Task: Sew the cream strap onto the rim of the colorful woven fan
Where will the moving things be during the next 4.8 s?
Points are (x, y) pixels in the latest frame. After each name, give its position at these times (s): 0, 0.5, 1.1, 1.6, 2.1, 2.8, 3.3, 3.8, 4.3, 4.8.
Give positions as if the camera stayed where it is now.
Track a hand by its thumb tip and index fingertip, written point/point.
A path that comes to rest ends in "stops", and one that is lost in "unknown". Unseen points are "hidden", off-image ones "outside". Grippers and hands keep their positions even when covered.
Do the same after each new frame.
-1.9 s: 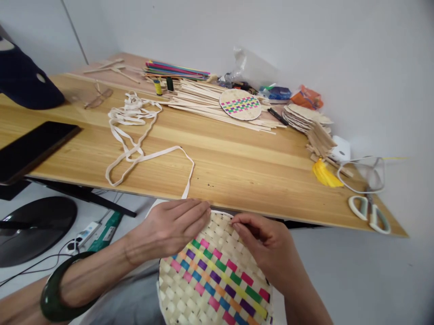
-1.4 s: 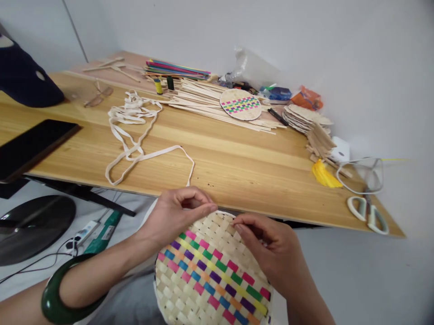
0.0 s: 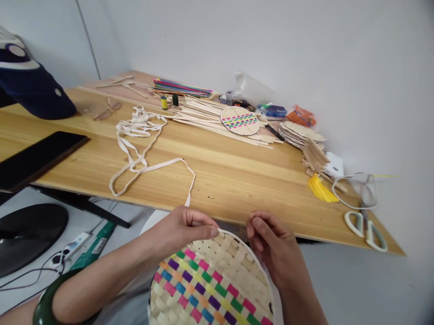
colorful round woven fan: (211, 289) (210, 293) (211, 295) (210, 296) (213, 296) (211, 291) (207, 295) (197, 291) (192, 294) (193, 294)
sewing needle with thread: (250, 218) hidden hidden hidden hidden hidden (229, 228) (222, 244) (225, 234) (218, 229)
left hand: (223, 231)/(221, 235) (221, 232)/(220, 236) (223, 232)/(220, 234) (223, 232)/(222, 235) (225, 233)/(224, 237) (224, 230)/(224, 233) (221, 233)/(221, 238) (212, 225)/(205, 243) (210, 226)/(210, 241) (210, 226)/(211, 238)
right hand: (251, 218)/(248, 218) (230, 227)/(228, 229) (227, 234)/(223, 236) (228, 232)/(224, 237) (227, 233)/(222, 238) (226, 233)/(226, 231) (235, 228)/(228, 226) (233, 248)/(224, 251) (233, 241)/(222, 234) (224, 236)/(218, 233)

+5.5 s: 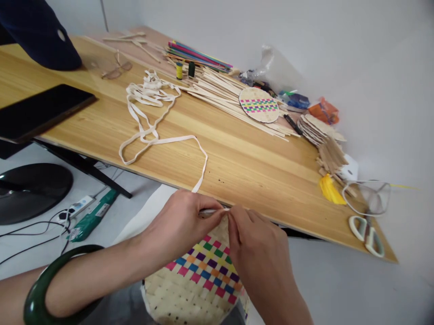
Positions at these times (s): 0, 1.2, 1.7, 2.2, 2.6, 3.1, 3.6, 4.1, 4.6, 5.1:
colorful round woven fan: (200, 269) (215, 277) (216, 276) (218, 271) stops
sewing needle with thread: (228, 211) (241, 205) hidden hidden hidden hidden hidden hidden hidden hidden
left hand: (225, 213)/(226, 224) (236, 222)/(235, 230) (232, 223)/(234, 230) (232, 212)/(232, 211) (232, 211)/(231, 212) (231, 212)/(231, 215) (232, 213)/(233, 217) (231, 208)/(232, 210) (232, 209)/(230, 215) (231, 210)/(229, 216)
right hand: (235, 216)/(231, 230) (242, 200)/(243, 208) (236, 207)/(235, 217) (237, 211)/(235, 212) (230, 225)/(233, 212) (233, 219)/(232, 212) (230, 222)/(230, 213) (233, 226)/(231, 214) stops

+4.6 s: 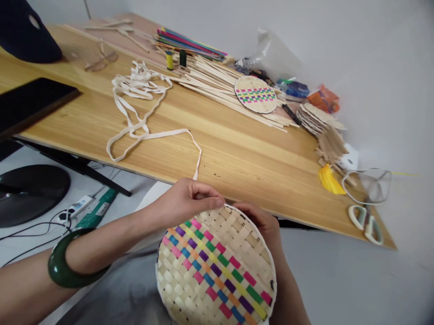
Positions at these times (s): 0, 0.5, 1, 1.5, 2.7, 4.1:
colorful round woven fan: (216, 266) (215, 267) (216, 268) (216, 267) (215, 268) (201, 266)
left hand: (227, 204)/(226, 210) (226, 204)/(224, 210) (225, 208)/(225, 211) (226, 206)/(225, 211) (228, 210)/(226, 216) (220, 202)/(218, 215)
right hand: (230, 220)/(228, 210) (230, 220)/(227, 211) (228, 218)/(225, 209) (230, 219)/(225, 207) (231, 217)/(229, 216) (241, 219)/(235, 209)

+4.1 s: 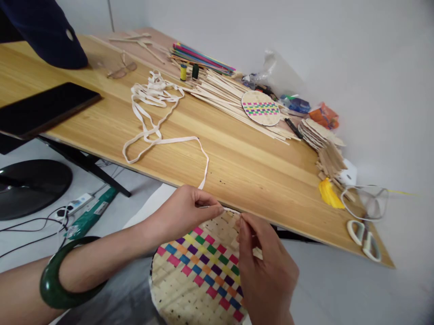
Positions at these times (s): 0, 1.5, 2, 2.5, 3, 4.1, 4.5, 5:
colorful round woven fan: (206, 269) (204, 270) (208, 270) (219, 276) (219, 275) (219, 272) (219, 272) (222, 276)
sewing needle with thread: (239, 214) (230, 215) (233, 214) (237, 213) (256, 199) hidden hidden hidden
left hand: (226, 208)/(223, 221) (226, 211)/(226, 222) (229, 214)/(230, 224) (237, 221)/(236, 231) (236, 219)/(235, 227) (235, 213)/(232, 218) (236, 217)/(233, 220) (237, 222)/(238, 224)
right hand: (246, 226)/(240, 216) (238, 222)/(229, 223) (251, 207)/(251, 206) (242, 216)/(237, 216) (258, 192)/(254, 204) (240, 211)/(237, 213) (234, 224)/(232, 219) (237, 220)/(234, 227)

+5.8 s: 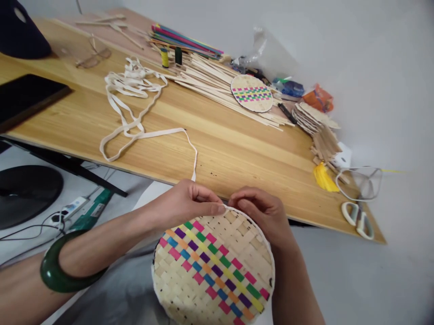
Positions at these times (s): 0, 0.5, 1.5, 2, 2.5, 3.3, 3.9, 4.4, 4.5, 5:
colorful round woven fan: (214, 268) (203, 261) (199, 266) (199, 264) (198, 265) (199, 271) (218, 294) (215, 289) (216, 291) (218, 253)
long cream strap: (138, 122) (132, 120) (134, 122) (135, 122) (135, 123) (133, 123) (123, 113) stops
sewing needle with thread: hidden (220, 225) (223, 208) (223, 211) (227, 210) (227, 209) (243, 204) (247, 179) (241, 183) (255, 170)
left hand: (229, 210)/(227, 216) (223, 204)/(220, 215) (218, 203)/(216, 212) (218, 203)/(215, 211) (218, 206)/(218, 214) (220, 209)/(224, 217) (245, 225)/(232, 237) (235, 214)/(228, 223) (235, 217)/(229, 224) (230, 184)/(222, 188)
right hand: (238, 201)/(233, 202) (218, 229)/(212, 228) (230, 215)/(224, 208) (230, 218)/(221, 209) (236, 217)/(229, 231) (239, 213)/(236, 229) (249, 216)/(244, 215) (251, 178)/(246, 187) (243, 184)/(247, 199) (255, 173)/(251, 177)

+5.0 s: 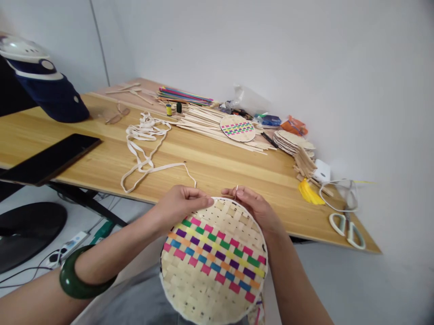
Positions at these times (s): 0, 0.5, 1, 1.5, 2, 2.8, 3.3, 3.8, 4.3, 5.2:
colorful round woven fan: (214, 259) (216, 206) (220, 186) (221, 181) (223, 183) (221, 182) (220, 184) (222, 181) stops
long cream strap: (148, 161) (153, 152) (159, 141) (169, 135) stops
sewing needle with thread: (237, 190) (231, 162) (232, 155) (237, 152) (233, 157) hidden hidden (237, 158) hidden hidden
left hand: (220, 202)/(215, 206) (223, 162)/(217, 172) (230, 152)/(225, 160) (228, 157)/(226, 159) (230, 163)/(230, 164) (229, 160)/(228, 161) (229, 157)/(229, 163) (228, 162)/(228, 161) (227, 158)/(228, 159) (228, 158)/(228, 159)
right hand: (236, 192)/(235, 196) (230, 162)/(231, 166) (231, 155)/(232, 159) (237, 152)/(237, 157) (233, 155)/(233, 161) (233, 157)/(233, 163) (231, 162)/(230, 165) (237, 157)/(235, 159) (233, 163)/(231, 167) (234, 159)/(236, 163)

